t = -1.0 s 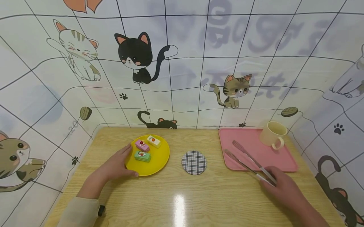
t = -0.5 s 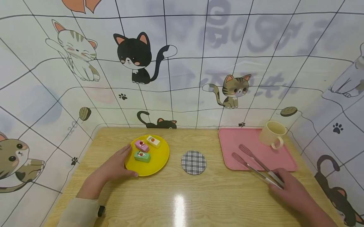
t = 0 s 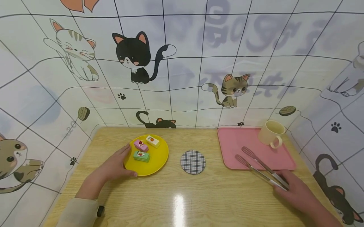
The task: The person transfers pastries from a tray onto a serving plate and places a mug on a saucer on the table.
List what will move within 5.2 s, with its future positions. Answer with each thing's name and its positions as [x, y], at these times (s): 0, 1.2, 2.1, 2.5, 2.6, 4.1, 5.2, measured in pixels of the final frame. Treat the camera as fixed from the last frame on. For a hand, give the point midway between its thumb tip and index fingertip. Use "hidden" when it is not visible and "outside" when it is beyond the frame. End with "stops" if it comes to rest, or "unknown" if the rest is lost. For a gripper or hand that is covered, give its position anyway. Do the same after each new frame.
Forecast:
right hand: [276, 181] [279, 182] [277, 179] [283, 163] [283, 160] [280, 139] [280, 139]

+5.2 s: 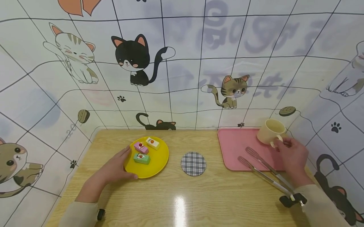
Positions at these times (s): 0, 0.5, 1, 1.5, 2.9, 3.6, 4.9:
cream mug: [271, 132] [270, 132] [266, 132] [258, 135] [230, 142] [218, 147] [201, 156]
right hand: [281, 140] [283, 140] [281, 142] [274, 143] [245, 151] [232, 155] [214, 164]

